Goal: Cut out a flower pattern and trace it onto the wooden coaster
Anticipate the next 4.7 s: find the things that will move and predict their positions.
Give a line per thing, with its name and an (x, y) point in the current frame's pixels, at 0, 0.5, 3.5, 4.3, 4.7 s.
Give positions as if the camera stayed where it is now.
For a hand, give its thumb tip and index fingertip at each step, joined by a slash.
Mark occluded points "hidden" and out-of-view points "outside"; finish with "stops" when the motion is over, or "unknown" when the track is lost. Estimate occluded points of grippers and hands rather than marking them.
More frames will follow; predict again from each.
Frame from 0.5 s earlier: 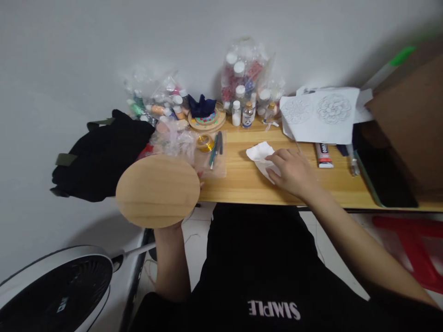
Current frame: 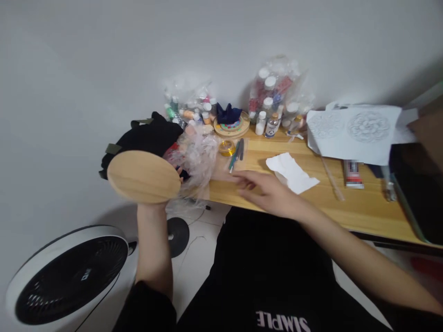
plain round wooden coaster: (144, 177) (184, 146) (189, 152) stops
white tissue: (291, 172) (291, 172) (291, 172) (285, 170) (255, 185)
left hand: (149, 164)/(163, 163) (162, 134)/(146, 133) (199, 237)/(200, 235) (250, 225)/(255, 220) (254, 227)/(257, 224)
right hand: (237, 189)/(229, 174) (189, 161)/(191, 158) (284, 231)/(292, 230) (280, 168)/(279, 162) (251, 183)/(247, 178)

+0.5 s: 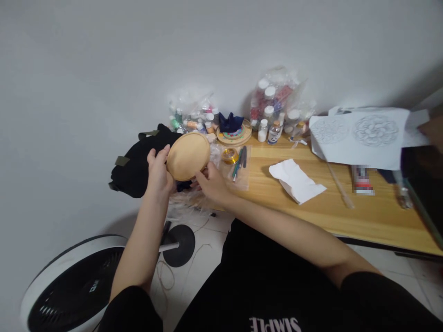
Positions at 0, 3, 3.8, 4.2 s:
white tissue: (296, 180) (296, 180) (290, 177) (259, 193)
left hand: (168, 146)/(153, 146) (204, 246)/(206, 245) (256, 234)/(262, 229) (260, 236)/(264, 233)
right hand: (193, 171)/(195, 168) (293, 240)/(301, 239) (285, 175)/(283, 168) (255, 191)/(251, 186)

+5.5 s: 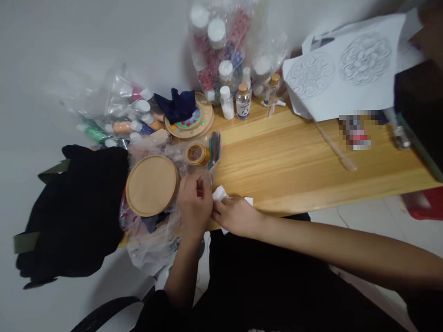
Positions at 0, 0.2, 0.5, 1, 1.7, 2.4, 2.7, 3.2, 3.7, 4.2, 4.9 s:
white tissue: (225, 200) (242, 183) (249, 178) (234, 142) (242, 134) (231, 176) (283, 171) (241, 195) (299, 191) (287, 186) (260, 130)
clear pouch with craft tools: (212, 159) (211, 159) (212, 159) (210, 159) (207, 160) (206, 158) (206, 160) (207, 158) (209, 171) stops
clear plastic pipette: (336, 148) (336, 148) (336, 148) (336, 148) (336, 148) (336, 148) (336, 148) (336, 148) (325, 139) (381, 143) (294, 87)
left hand: (202, 181)/(206, 180) (201, 182)/(202, 179) (201, 184)/(200, 181) (202, 184)/(201, 183) (202, 183)/(200, 181) (205, 182)/(203, 180) (205, 182)/(203, 180) (221, 178)/(215, 170) (352, 155)/(334, 160) (372, 128)/(356, 140) (296, 84)/(302, 91)
right hand: (215, 214)/(213, 213) (245, 188)/(232, 181) (255, 182)/(240, 176) (236, 147)/(229, 143) (243, 140)/(239, 134) (231, 184)/(221, 173) (293, 179)/(277, 166) (243, 204)/(231, 196) (319, 189)/(296, 183) (305, 190)/(285, 183) (263, 138)/(254, 128)

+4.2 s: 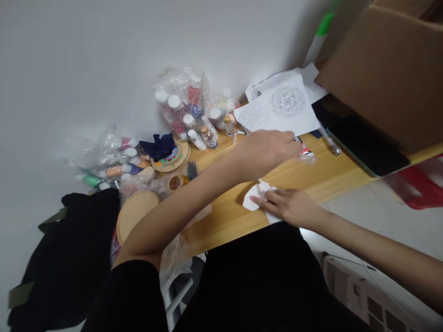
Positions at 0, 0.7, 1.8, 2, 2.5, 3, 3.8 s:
white tissue: (262, 198) (232, 154) (401, 273) (411, 216) (254, 171) (439, 261) (275, 133)
clear plastic pipette: (302, 157) (225, 132) (252, 148) (248, 150) (244, 152) hidden hidden
paper sheets with flower patterns: (277, 108) (277, 108) (277, 108) (277, 108) (277, 108) (281, 106) (280, 80)
left hand: (286, 150)/(285, 157) (220, 133)/(225, 136) (240, 154)/(246, 155) (236, 154)/(242, 156) (231, 156)/(238, 156) (277, 148)/(275, 134) (271, 114)/(270, 109)
right hand: (269, 201)/(253, 197) (230, 161)/(224, 154) (411, 270)/(381, 239) (394, 225)/(387, 203) (255, 184)/(249, 171) (429, 257)/(402, 214) (267, 140)/(264, 134)

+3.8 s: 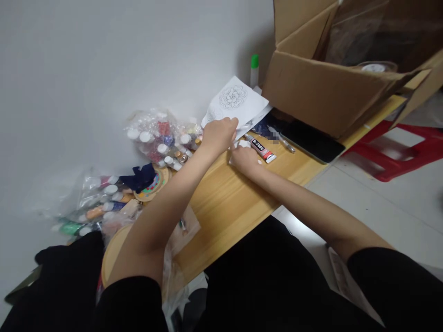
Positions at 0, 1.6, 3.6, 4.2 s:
clear plastic pipette: hidden (278, 144) (308, 171) (270, 148)
paper sheets with flower patterns: (233, 105) (238, 123) stops
left hand: (231, 132)/(231, 128) (267, 146)/(263, 146) (298, 162)/(300, 165) (285, 158)/(283, 152)

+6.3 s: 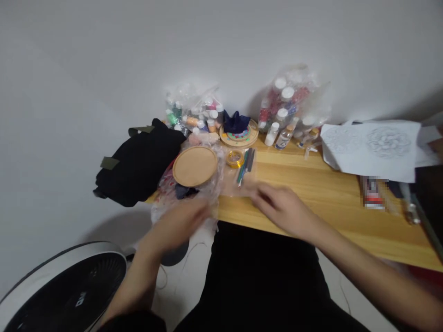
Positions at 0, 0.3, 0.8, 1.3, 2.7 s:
plain round wooden coaster: (195, 166) (194, 167) (286, 184) (288, 191) (300, 179)
gold wire spool: (235, 159) (235, 159) (235, 159) (236, 158) (288, 182)
left hand: (204, 210)/(206, 220) (181, 158)/(181, 157) (231, 163)/(230, 156) (244, 162)/(237, 152) (300, 193)/(298, 167)

